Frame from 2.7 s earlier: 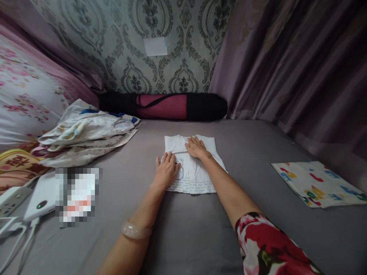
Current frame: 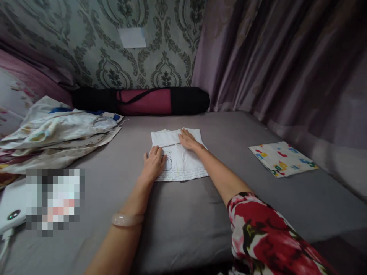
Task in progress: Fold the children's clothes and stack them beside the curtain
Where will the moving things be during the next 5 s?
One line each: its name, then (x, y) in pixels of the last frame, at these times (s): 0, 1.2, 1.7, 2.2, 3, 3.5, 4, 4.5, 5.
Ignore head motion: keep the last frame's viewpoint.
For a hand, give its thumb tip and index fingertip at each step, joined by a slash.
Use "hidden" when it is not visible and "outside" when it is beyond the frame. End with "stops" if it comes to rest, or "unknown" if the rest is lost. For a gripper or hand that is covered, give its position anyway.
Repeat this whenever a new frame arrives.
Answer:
white children's shirt: (179, 155) (181, 156) (181, 157) (180, 156) (179, 143) (179, 138) stops
left hand: (165, 156)/(163, 149) (153, 171)/(150, 161) (156, 181)/(156, 167) (146, 178)/(153, 168) (154, 148)/(154, 147) (157, 133)/(158, 133) (154, 134)/(155, 137) (154, 132)/(153, 135) (153, 131)/(149, 132)
right hand: (179, 135)/(181, 131) (213, 166)/(211, 158) (211, 174)/(209, 160) (218, 169)/(211, 164) (208, 146)/(203, 144) (202, 132)/(197, 129) (200, 131)/(200, 132) (201, 129)/(202, 131) (201, 128)/(201, 132)

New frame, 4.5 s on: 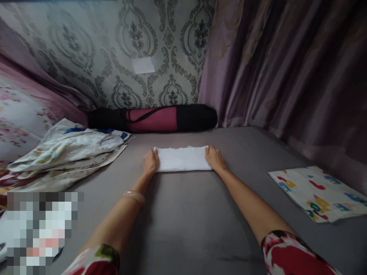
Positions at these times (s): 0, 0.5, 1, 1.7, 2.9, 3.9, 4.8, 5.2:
left hand: (157, 151)/(156, 155) (155, 151)/(153, 152) (180, 154)/(179, 150) (169, 155)/(164, 153) (153, 167)/(151, 167) (176, 154)/(179, 148) (177, 156)/(175, 151) (170, 156)/(165, 152)
right hand: (207, 149)/(209, 150) (208, 147)/(208, 152) (182, 157)/(180, 148) (187, 153)/(185, 147) (207, 166)/(211, 166) (181, 155)/(180, 147) (184, 157)/(185, 150) (189, 156)/(191, 149)

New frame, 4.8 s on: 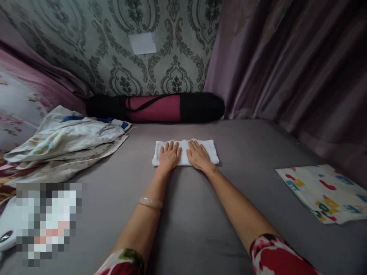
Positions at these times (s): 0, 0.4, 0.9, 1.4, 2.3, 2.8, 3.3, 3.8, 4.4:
left hand: (180, 149)/(178, 143) (173, 149)/(168, 144) (168, 148)/(162, 143) (163, 145)/(156, 142) (149, 142)/(144, 139) (148, 144)/(145, 141) (149, 145)/(146, 142) stops
right hand: (188, 151)/(189, 142) (193, 149)/(195, 142) (202, 147)/(205, 141) (204, 145)/(208, 138) (189, 149)/(191, 141) (178, 149)/(180, 141) (172, 150)/(175, 142) (164, 150)/(168, 142) (153, 152)/(156, 143)

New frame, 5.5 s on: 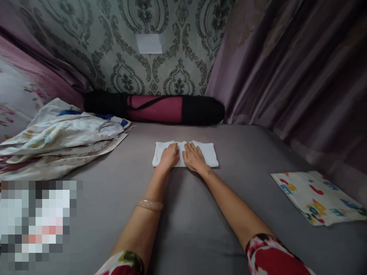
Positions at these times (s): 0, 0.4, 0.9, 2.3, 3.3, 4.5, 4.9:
white children's shirt: (185, 154) (185, 154) (185, 154) (187, 153) (193, 181) (190, 183) (188, 182)
left hand: (177, 150)/(178, 146) (177, 150)/(172, 144) (177, 149)/(171, 144) (169, 145)/(170, 142) (162, 159)/(162, 158) (155, 195)/(165, 192) (185, 171)/(185, 162)
right hand: (184, 152)/(185, 144) (192, 150)/(194, 144) (201, 148)/(200, 143) (207, 146)/(202, 144) (226, 160)/(221, 156) (226, 192)/(215, 191) (187, 174)/(184, 162)

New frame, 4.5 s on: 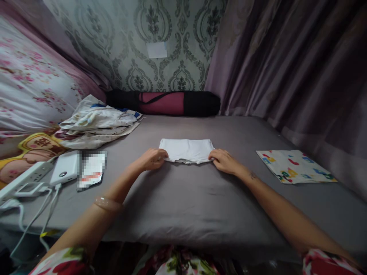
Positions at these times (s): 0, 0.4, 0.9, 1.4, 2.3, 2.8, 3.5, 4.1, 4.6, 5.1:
left hand: (162, 160)/(169, 159) (184, 147)/(185, 142) (184, 147)/(184, 143) (177, 148)/(176, 144) (184, 148)/(183, 142) (179, 146)/(178, 142) (171, 147)/(169, 141) (155, 146)/(155, 143) stops
right hand: (216, 160)/(208, 160) (186, 148)/(184, 141) (186, 148)/(185, 142) (180, 148)/(181, 141) (187, 147)/(187, 141) (191, 147)/(191, 142) (199, 148)/(199, 141) (204, 148)/(204, 141) (193, 145)/(195, 141) (183, 146)/(184, 141)

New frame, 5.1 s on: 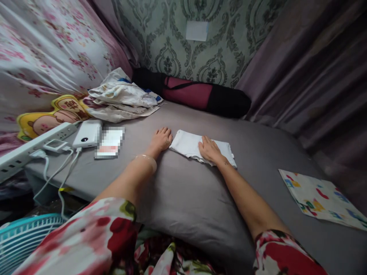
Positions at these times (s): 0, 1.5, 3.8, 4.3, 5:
white children's shirt: (202, 148) (202, 148) (202, 148) (203, 148) (299, 181)
left hand: (172, 135)/(172, 131) (170, 134)/(171, 132) (182, 138)/(175, 140) (185, 136)/(183, 132) (277, 158)/(278, 153)
right hand: (200, 142)/(202, 137) (176, 135)/(179, 129) (225, 152)/(226, 155) (229, 158)/(227, 149) (339, 194)/(329, 176)

